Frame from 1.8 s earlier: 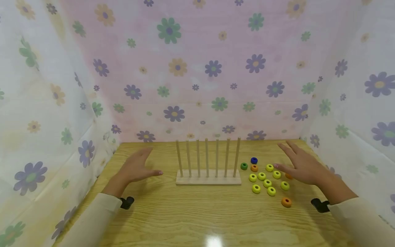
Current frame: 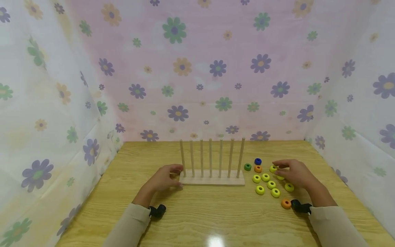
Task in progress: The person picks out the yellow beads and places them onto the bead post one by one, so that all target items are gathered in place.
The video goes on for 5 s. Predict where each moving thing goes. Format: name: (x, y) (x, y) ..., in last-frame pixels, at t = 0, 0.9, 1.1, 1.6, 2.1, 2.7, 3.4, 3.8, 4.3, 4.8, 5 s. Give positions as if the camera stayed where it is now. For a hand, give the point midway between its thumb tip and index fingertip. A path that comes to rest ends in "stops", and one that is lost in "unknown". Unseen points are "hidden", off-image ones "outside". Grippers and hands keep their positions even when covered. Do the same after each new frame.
yellow bead: (273, 169) (273, 169) (273, 168) (271, 160) (267, 154) (259, 147) (253, 139) (249, 134) (244, 130) (236, 129) (233, 129)
right hand: (278, 168) (278, 170) (277, 168) (274, 161) (270, 155) (263, 149) (256, 141) (252, 136) (247, 131) (239, 130) (236, 130)

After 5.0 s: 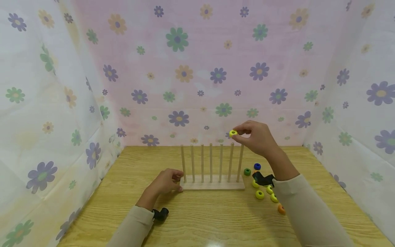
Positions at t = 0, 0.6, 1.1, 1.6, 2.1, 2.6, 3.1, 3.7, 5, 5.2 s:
yellow bead: (233, 133) (221, 135) (213, 136) (204, 137) (195, 139) (189, 141) (184, 141) (181, 143) stops
right hand: (236, 135) (224, 135) (216, 137) (206, 138) (198, 141) (193, 142) (188, 143) stops

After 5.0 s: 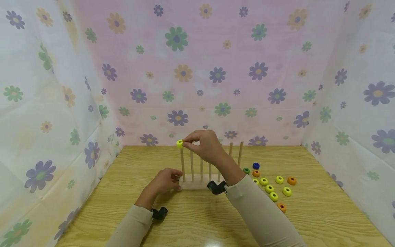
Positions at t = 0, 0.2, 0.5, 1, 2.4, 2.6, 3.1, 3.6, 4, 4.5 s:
yellow bead: (180, 143) (180, 143) (184, 178) stops
right hand: (186, 145) (186, 145) (186, 145) (189, 142) (235, 146) (241, 146) (259, 147) (276, 153) (283, 161) (284, 171)

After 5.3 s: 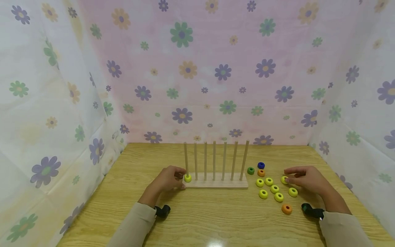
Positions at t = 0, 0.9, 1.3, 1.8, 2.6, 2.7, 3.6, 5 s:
yellow bead: (285, 180) (285, 180) (285, 179) (285, 177) (284, 172) (283, 171) (279, 166) (267, 155)
right hand: (289, 177) (288, 179) (288, 178) (288, 176) (286, 172) (285, 172) (282, 166) (270, 157)

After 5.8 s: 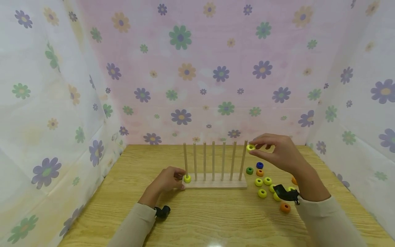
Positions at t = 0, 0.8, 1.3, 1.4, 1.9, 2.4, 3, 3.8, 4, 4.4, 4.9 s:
yellow bead: (251, 148) (234, 144) (223, 143) (221, 142) (211, 141) (201, 141) (192, 141) (187, 140) stops
right hand: (255, 150) (237, 146) (226, 145) (224, 144) (214, 143) (204, 143) (195, 142) (189, 142) stops

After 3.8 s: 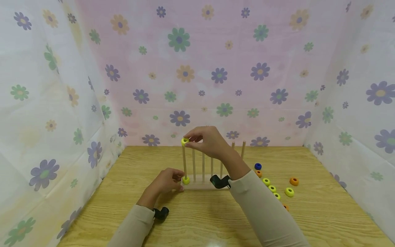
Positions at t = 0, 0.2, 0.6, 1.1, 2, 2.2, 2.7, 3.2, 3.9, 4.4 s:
yellow bead: (185, 141) (184, 141) (184, 140) (183, 142) (183, 142) (183, 141) (183, 148) (186, 177) stops
right hand: (188, 143) (187, 142) (186, 142) (186, 143) (186, 142) (186, 142) (186, 143) (187, 142) (194, 143) (200, 146)

